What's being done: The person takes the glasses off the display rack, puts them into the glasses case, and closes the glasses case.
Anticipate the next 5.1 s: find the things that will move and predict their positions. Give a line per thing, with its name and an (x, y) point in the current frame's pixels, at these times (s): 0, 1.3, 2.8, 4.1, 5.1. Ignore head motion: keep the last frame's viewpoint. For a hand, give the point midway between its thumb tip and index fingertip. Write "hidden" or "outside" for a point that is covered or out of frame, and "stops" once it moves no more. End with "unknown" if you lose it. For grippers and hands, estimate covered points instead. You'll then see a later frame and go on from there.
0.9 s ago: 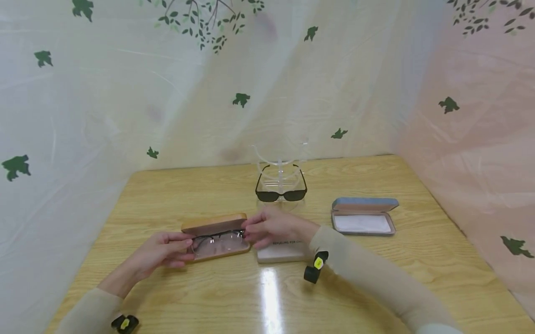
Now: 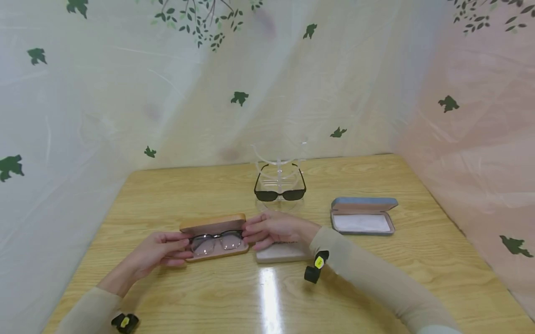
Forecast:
left hand: (191, 241) (187, 225) (186, 213) (187, 218) (191, 228)
right hand: (246, 230) (248, 215) (237, 208) (238, 214) (239, 223)

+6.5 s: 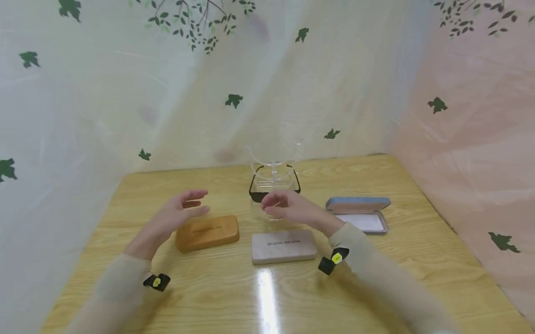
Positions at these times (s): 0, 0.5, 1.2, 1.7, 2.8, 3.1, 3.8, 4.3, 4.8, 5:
black sunglasses: (274, 194) (274, 194) (274, 194) (276, 196) (275, 196) (276, 197) (278, 196) (280, 202) (277, 219) (275, 225)
left hand: (209, 201) (243, 183) (258, 186) (258, 189) (256, 189) (255, 190) (256, 190) (256, 193) (251, 209) (248, 215)
right hand: (264, 208) (299, 188) (302, 190) (299, 191) (296, 193) (297, 190) (304, 184) (307, 187) (305, 201) (304, 206)

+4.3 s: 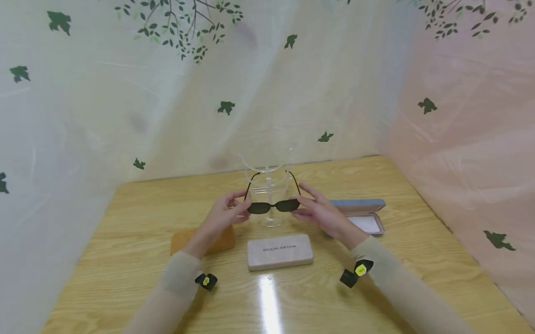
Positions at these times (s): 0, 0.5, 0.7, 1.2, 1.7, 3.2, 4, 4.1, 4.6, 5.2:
black sunglasses: (273, 206) (270, 223) (269, 230) (269, 242) (270, 241) (263, 239) (267, 242) (267, 242) (269, 244) (270, 251)
left hand: (250, 197) (244, 214) (242, 220) (242, 231) (244, 230) (241, 230) (250, 244) (251, 244) (253, 247) (253, 251)
right hand: (300, 191) (299, 205) (297, 210) unknown

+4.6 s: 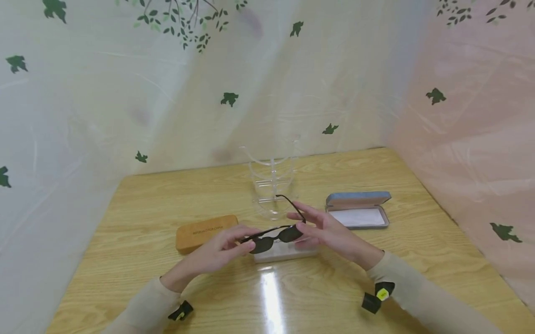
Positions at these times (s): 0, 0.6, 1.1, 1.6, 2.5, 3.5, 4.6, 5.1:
black sunglasses: (276, 238) (276, 245) (278, 247) (279, 250) (332, 217) (360, 212) stops
left hand: (259, 241) (260, 245) (261, 242) (260, 243) (311, 211) (338, 209) stops
right hand: (296, 213) (293, 219) (289, 235) (289, 239) (349, 209) (384, 206) stops

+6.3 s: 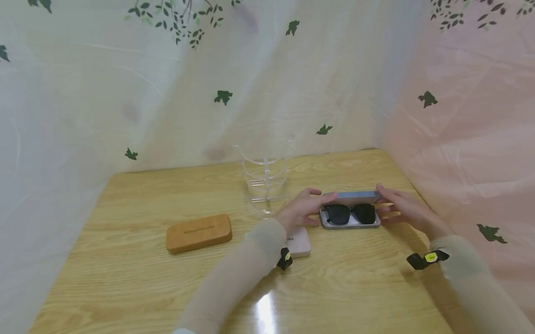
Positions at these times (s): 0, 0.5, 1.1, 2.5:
left hand: (330, 194) (330, 198) (333, 202) (317, 193)
right hand: (376, 191) (372, 193) (371, 197) (361, 182)

